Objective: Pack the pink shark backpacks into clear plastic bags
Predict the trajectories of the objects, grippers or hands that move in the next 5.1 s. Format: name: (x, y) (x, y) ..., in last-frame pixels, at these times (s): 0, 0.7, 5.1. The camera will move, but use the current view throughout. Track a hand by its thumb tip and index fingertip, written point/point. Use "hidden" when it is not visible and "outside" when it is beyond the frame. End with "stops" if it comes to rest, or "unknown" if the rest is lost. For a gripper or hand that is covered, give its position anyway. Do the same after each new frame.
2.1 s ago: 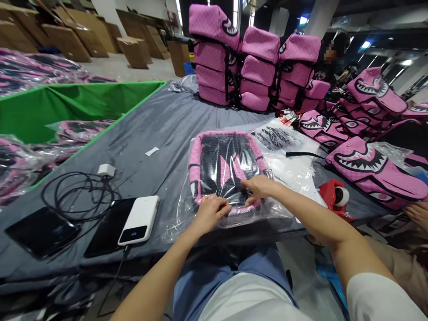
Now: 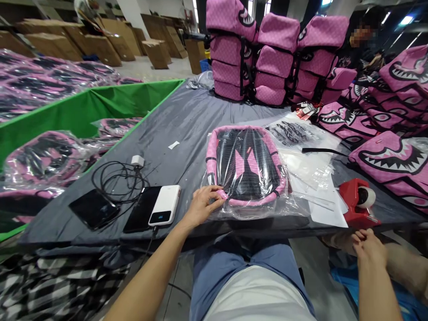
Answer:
left hand: (224, 200)/(222, 203) (226, 199)/(225, 202) (298, 221)/(300, 219)
right hand: (364, 219)/(371, 236) (232, 194)/(234, 184) (334, 70)/(341, 76)

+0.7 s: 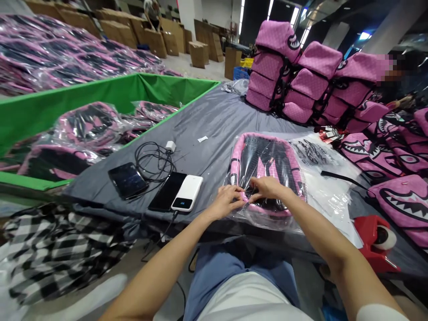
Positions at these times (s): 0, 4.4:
left hand: (244, 203)/(242, 206) (306, 244)/(308, 242)
right hand: (250, 199)/(253, 190) (378, 110)/(383, 116)

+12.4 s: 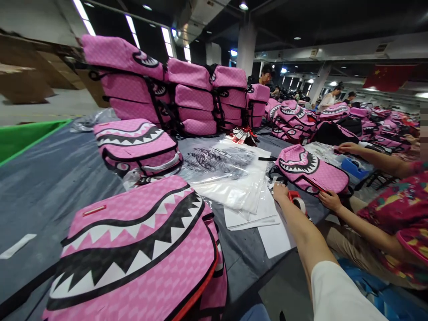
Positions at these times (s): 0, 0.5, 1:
pink shark backpack: (137, 254) (174, 243) (176, 254)

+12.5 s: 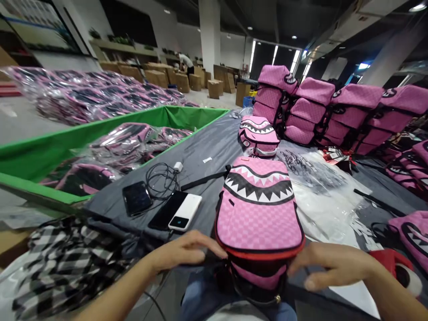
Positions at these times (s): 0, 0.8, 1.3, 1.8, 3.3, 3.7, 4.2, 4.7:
pink shark backpack: (259, 217) (258, 209) (258, 217) (257, 211) (259, 204) (253, 203) (260, 198) (258, 202)
left hand: (209, 244)/(225, 246) (226, 197)/(227, 192) (212, 216)/(209, 225) (247, 273)/(243, 292) (262, 271)/(273, 263) (276, 265)/(272, 262) (295, 243)/(294, 252) (286, 274)/(284, 264)
right hand: (296, 277)/(281, 273) (220, 252)/(227, 251) (224, 193)/(221, 198) (222, 185)/(220, 190) (293, 233)/(290, 229) (279, 266)/(279, 252) (295, 251)/(289, 244) (246, 270)/(247, 260)

